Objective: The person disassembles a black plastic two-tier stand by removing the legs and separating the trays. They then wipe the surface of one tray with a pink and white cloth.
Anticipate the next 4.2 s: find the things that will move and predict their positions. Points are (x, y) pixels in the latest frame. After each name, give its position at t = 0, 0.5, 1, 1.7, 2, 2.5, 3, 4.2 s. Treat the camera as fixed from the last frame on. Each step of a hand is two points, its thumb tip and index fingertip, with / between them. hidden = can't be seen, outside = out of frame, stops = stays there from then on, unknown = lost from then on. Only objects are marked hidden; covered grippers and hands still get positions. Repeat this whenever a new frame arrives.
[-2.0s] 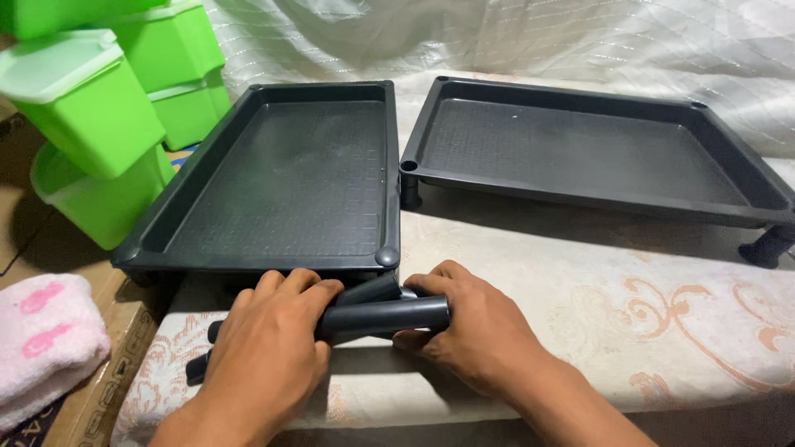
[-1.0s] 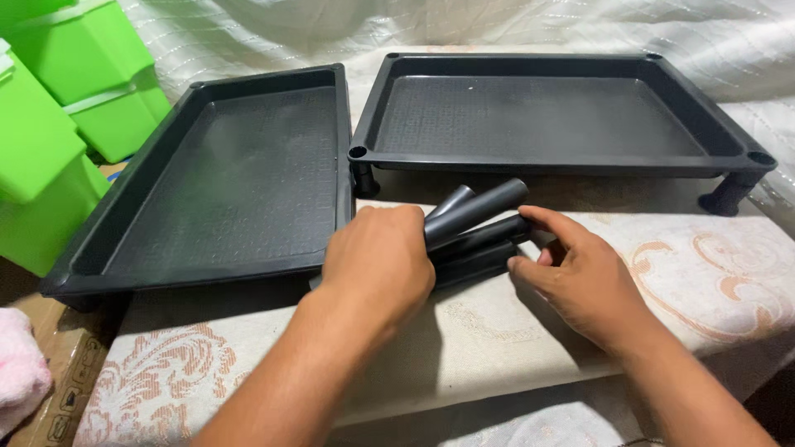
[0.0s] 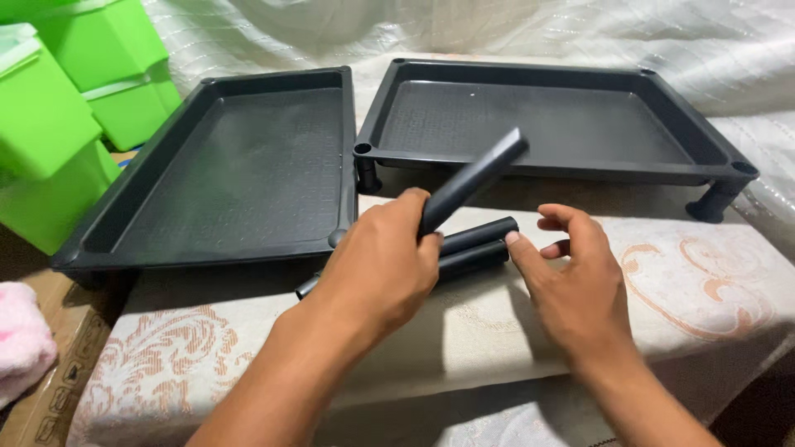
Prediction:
black plastic tube leg: (441, 205) (391, 180) (235, 285) (230, 296) (208, 298) stops
bunch of black plastic tube legs: (453, 252) (453, 252) (453, 252) (453, 252) (453, 252) (428, 253) (388, 194) (270, 169)
left hand: (431, 238)/(422, 229) (415, 180)/(427, 207) (243, 299)/(247, 251) (219, 292)/(208, 268) (411, 301)/(372, 210) (417, 280)/(420, 241) (369, 253)/(367, 217) (277, 180)/(259, 138)
right hand: (508, 238)/(537, 210) (408, 287)/(397, 277) (515, 192)/(491, 211) (602, 173)/(583, 200) (561, 181)/(561, 200) (540, 197)/(536, 204) (544, 196)/(537, 206) (557, 151)/(553, 200)

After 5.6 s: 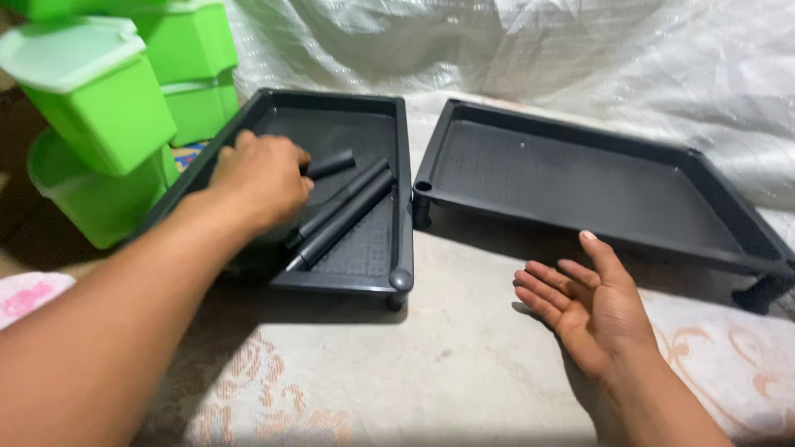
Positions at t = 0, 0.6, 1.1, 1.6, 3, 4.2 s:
black plastic tray with open corner sockets: (590, 186) (587, 180) (615, 156) (587, 179) (478, 240) (488, 230)
pink and white cloth: (30, 296) (30, 296) (30, 296) (30, 296) (30, 296) (3, 191)
black plastic tube leg: (304, 174) (303, 201) (255, 234) stops
left hand: (312, 183)/(308, 163) (310, 213)/(303, 185) (294, 271)/(312, 303) (297, 249)/(309, 263) (270, 259)/(273, 260) outside/(35, 175)
right hand: (586, 236)/(565, 266) (599, 207)/(590, 223) (649, 200)/(635, 199) (647, 243)/(638, 233) (493, 294)/(460, 329) (459, 254)/(411, 249)

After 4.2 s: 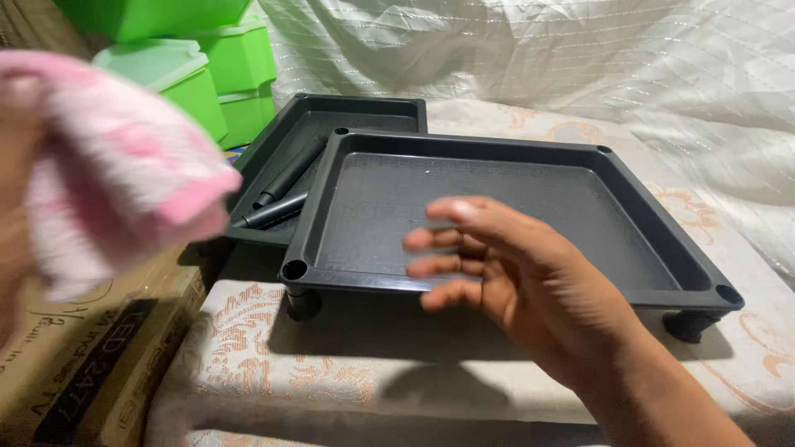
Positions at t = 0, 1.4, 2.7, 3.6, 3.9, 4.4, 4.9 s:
black plastic tray with open corner sockets: (491, 217) (491, 217) (506, 223) (497, 219) (490, 224) (550, 171) (554, 195)
pink and white cloth: (118, 168) (396, 236) (437, 267) (460, 283) (502, 272) (425, 234) (387, 197)
left hand: (115, 147)/(138, 156) (410, 268)/(389, 244) (483, 302)/(455, 297) (516, 329)/(487, 285) (575, 317)/(540, 281) (426, 276)/(415, 257) (387, 212)/(379, 202)
right hand: (463, 206)/(427, 213) (620, 263)/(545, 312) (615, 275)/(578, 266) (587, 266)/(572, 260) (553, 267)/(506, 268) (600, 219)/(579, 211) (652, 202)/(632, 198)

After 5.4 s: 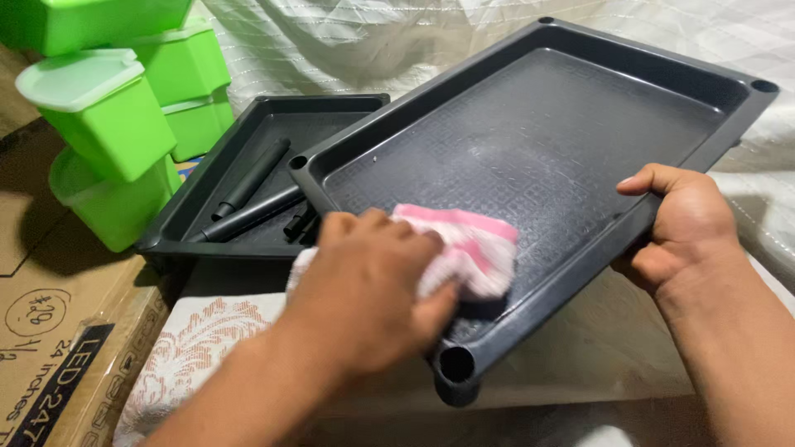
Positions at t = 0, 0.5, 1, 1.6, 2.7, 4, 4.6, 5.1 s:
black plastic tray with open corner sockets: (528, 168) (513, 193) (530, 172) (519, 203) (576, 232) (563, 212) (563, 212) (566, 204)
pink and white cloth: (447, 255) (339, 191) (432, 227) (338, 182) (444, 286) (352, 275) (421, 283) (434, 281)
left hand: (453, 290)/(432, 263) (338, 207)/(325, 173) (456, 258)/(436, 227) (345, 160)/(307, 124) (448, 267)/(413, 258) (304, 199)/(351, 203) (440, 238)/(445, 240) (445, 230)/(447, 235)
right hand: (627, 180)/(610, 183) (625, 190)/(601, 192) (633, 186)/(618, 181) (641, 200)/(621, 203) (659, 223)/(684, 249) (484, 283)/(485, 265) (524, 314)/(545, 424) (623, 284)/(615, 281)

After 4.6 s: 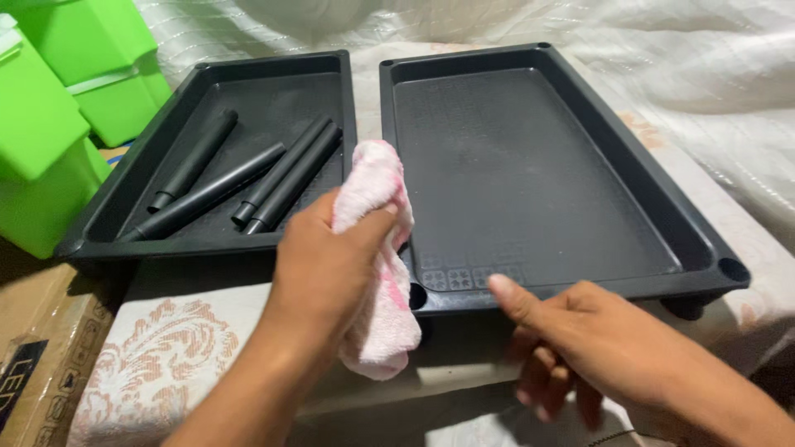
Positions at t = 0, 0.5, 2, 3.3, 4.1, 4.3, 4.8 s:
black plastic tray with open corner sockets: (528, 168) (529, 158) (545, 134) (552, 133) (556, 110) (504, 117) (453, 105)
pink and white cloth: (376, 261) (391, 256) (447, 163) (473, 183) (478, 161) (409, 204) (385, 227)
left hand: (392, 208)/(399, 210) (397, 199)/(402, 204) (476, 173)/(470, 179) (536, 221)/(512, 202) (550, 208)/(521, 163) (449, 181)/(424, 166) (430, 190)/(415, 191)
right hand: (490, 280)/(517, 390) (590, 236)/(581, 234) (632, 189)/(619, 183) (560, 229)/(563, 226) (632, 241)/(632, 223) (640, 235)/(633, 223) (634, 202)/(631, 193)

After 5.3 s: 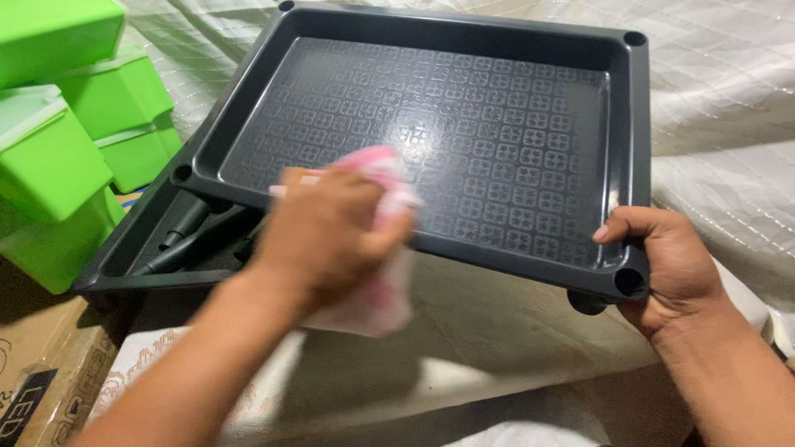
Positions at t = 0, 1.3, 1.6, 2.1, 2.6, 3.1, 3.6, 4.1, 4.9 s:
black plastic tray with open corner sockets: (429, 139) (449, 125) (431, 133) (436, 113) (379, 124) (461, 125) (452, 131) (443, 162) (418, 113)
pink and white cloth: (369, 236) (246, 212) (298, 241) (289, 206) (414, 205) (230, 187) (146, 180) (121, 321) (453, 294)
left hand: (404, 214)/(379, 218) (256, 161)/(240, 196) (309, 182)/(307, 202) (316, 167)/(293, 175) (489, 243)/(456, 228) (205, 104)/(227, 130) (100, 90)/(164, 90) (201, 186)/(222, 212) (400, 201)/(401, 230)
right hand: (603, 229)/(592, 215) (636, 216)/(625, 206) (621, 210)/(618, 203) (635, 203)/(621, 196) (596, 208)/(587, 204) (669, 215)/(657, 215) (688, 227)/(664, 214) (696, 183)/(663, 194) (510, 137)/(477, 152)

